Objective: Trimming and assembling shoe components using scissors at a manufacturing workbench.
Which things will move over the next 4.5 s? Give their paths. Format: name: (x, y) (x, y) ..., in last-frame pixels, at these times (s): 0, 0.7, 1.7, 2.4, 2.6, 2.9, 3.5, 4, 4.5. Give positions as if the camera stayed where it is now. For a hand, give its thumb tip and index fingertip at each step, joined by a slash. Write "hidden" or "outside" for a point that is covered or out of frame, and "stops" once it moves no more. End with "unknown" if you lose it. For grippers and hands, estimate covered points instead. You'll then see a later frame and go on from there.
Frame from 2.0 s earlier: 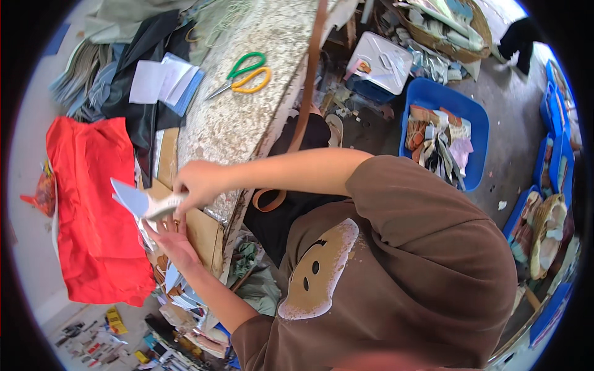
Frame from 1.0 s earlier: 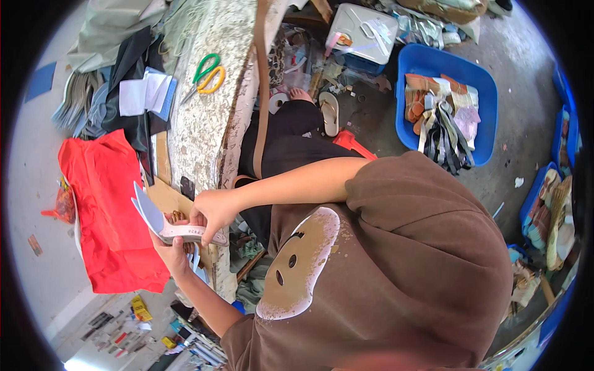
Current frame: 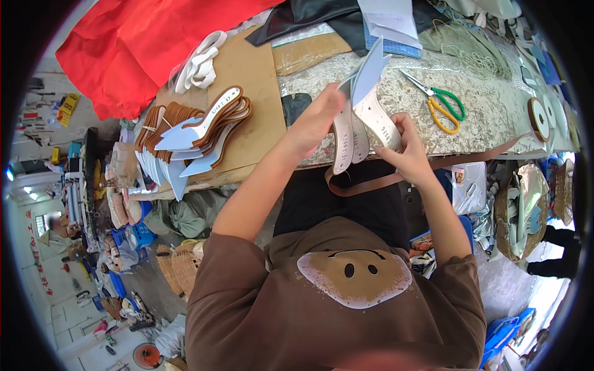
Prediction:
white insole with blue pointed toe: (369, 104) (344, 193) (321, 120) (321, 120) (321, 120) (322, 120) (326, 118) (328, 119) (333, 119)
white insole with blue pointed toe: (343, 121) (300, 92) (328, 67) stops
white insole with blue pointed toe: (356, 125) (304, 79) (320, 56) stops
long brown edging strip: (394, 179) (394, 179) (374, 203) (369, 197) (367, 198) (366, 195) (376, 151) stops
left hand: (335, 92)/(349, 86) (290, 71)/(294, 70) (333, 185)/(332, 178) (334, 177)/(345, 172) (346, 188)/(354, 185) (315, 109)/(316, 108) (316, 116)/(312, 97) (317, 115)/(315, 102) (318, 111)/(316, 108)
right hand: (378, 147)/(387, 124) (363, 164)/(377, 161) (357, 153)/(339, 158) (356, 144)/(348, 137) (348, 162)/(345, 157) (360, 122)/(353, 121) (325, 99)/(325, 91) (326, 109)/(321, 103) (342, 111)/(333, 91)

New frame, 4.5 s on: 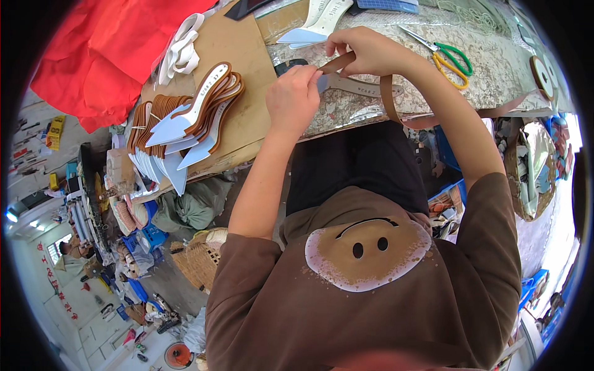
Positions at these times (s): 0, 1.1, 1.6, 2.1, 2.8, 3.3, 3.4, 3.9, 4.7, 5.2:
white insole with blue pointed toe: (334, 82) (335, 81) (336, 81) (336, 82) (337, 85) (337, 83) (331, 83) (334, 79) (339, 86) (320, 150)
long brown edging strip: (390, 107) (395, 115) (405, 108) (407, 108) (407, 102) (403, 114) (460, 120) (458, 119) (488, 120) (401, 132)
left hand: (317, 75)/(314, 72) (319, 67)/(315, 71) (318, 68)/(316, 69) (318, 69)/(315, 70) (314, 83)/(312, 83) (320, 72)/(321, 71) (321, 71)/(325, 69) (331, 68)/(341, 67) (380, 93)/(372, 87) (358, 152)/(338, 143)
right hand: (343, 72)/(331, 52) (336, 64)/(328, 44) (357, 51)/(347, 40) (358, 53)/(345, 48) (339, 75)/(337, 72) (341, 75)/(342, 72) (344, 72)/(344, 70) (352, 73)/(352, 68) (397, 89)/(398, 84) (403, 117)/(415, 124)

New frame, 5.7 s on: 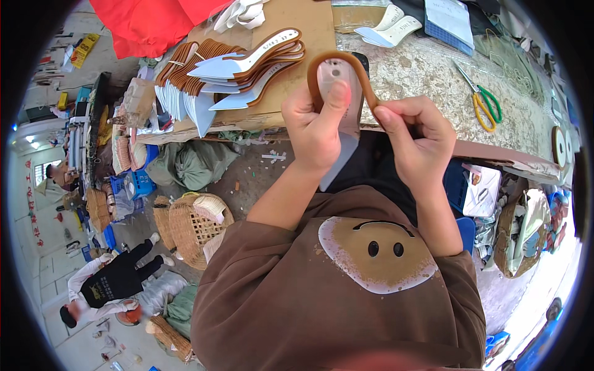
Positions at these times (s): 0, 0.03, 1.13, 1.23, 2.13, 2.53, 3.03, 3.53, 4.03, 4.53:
white insole with blue pointed toe: (342, 116) (344, 116) (351, 135) (345, 150) (264, 170) (267, 143) (322, 128) (351, 167) (351, 138) (349, 130)
long brown edging strip: (379, 109) (375, 106) (490, 159) (493, 167) (455, 172) (433, 176) (431, 160) (432, 170) (474, 163) (474, 163)
scissors with green and yellow handles: (481, 97) (481, 97) (481, 97) (481, 97) (475, 90) (465, 91) (376, 168) (394, 168) (458, 87) (458, 87)
left hand: (340, 79)/(349, 80) (340, 78)/(350, 76) (406, 139)/(407, 128) (406, 141)/(405, 127) (275, 161)/(280, 177) (272, 122)/(285, 129) (353, 114)/(343, 97) (365, 150)/(361, 138) (358, 125)/(358, 126) (314, 91)/(355, 96)
right hand: (377, 111)/(382, 107) (374, 108)/(379, 104) (424, 136)/(410, 133) (419, 140)/(406, 136) (474, 100)/(478, 91) (478, 105)/(482, 94) (368, 193)/(376, 155) (388, 183)/(385, 166) (388, 144)/(388, 128) (365, 131)/(374, 135)

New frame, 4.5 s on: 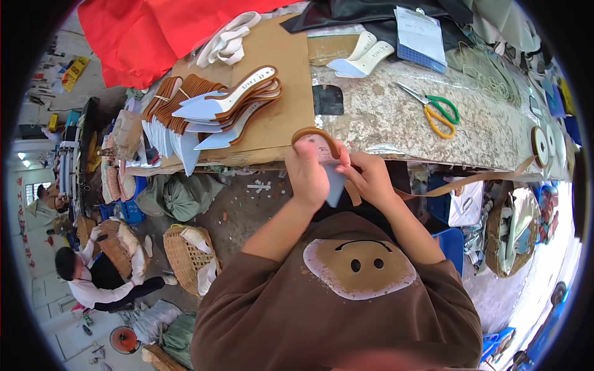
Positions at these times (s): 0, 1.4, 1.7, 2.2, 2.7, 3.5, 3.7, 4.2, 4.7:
white insole with blue pointed toe: (327, 165) (224, 97) stops
white insole with blue pointed toe: (365, 64) (359, 92) (362, 167) (348, 172) (329, 160) (342, 125) (342, 125) (346, 109) (357, 118)
white insole with blue pointed toe: (355, 54) (373, 76) (381, 149) (362, 152) (353, 86) (344, 75) stops
long brown edging strip: (441, 190) (435, 193) (466, 183) (466, 183) (466, 183) (391, 187) (426, 190) (401, 153) (406, 149)
left hand: (289, 138)/(329, 137) (356, 102)/(360, 84) (354, 176)/(374, 159) (344, 190)/(355, 165) (335, 153)/(350, 132) (348, 181)/(352, 173) (373, 192)/(372, 190) (327, 115)/(323, 112) (337, 113)/(336, 97)
right hand: (342, 165)/(351, 167) (463, 173)/(466, 168) (407, 142)/(404, 139) (389, 134)/(387, 149) (391, 83)/(385, 93) (389, 168)/(390, 160) (372, 172)/(367, 162) (382, 108)/(376, 105) (352, 104)/(350, 99)

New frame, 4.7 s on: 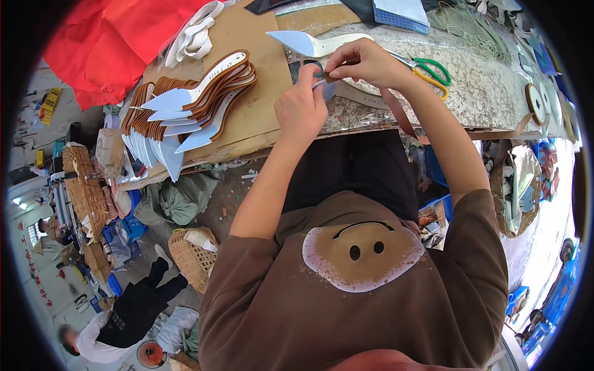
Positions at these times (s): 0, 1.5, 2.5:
long brown edging strip: (401, 116) (405, 129) (476, 135)
left hand: (320, 87)/(316, 70) (331, 76)/(338, 70) (351, 98)/(355, 93)
right hand: (334, 75)/(331, 70) (355, 82)/(358, 78) (383, 93)/(382, 89)

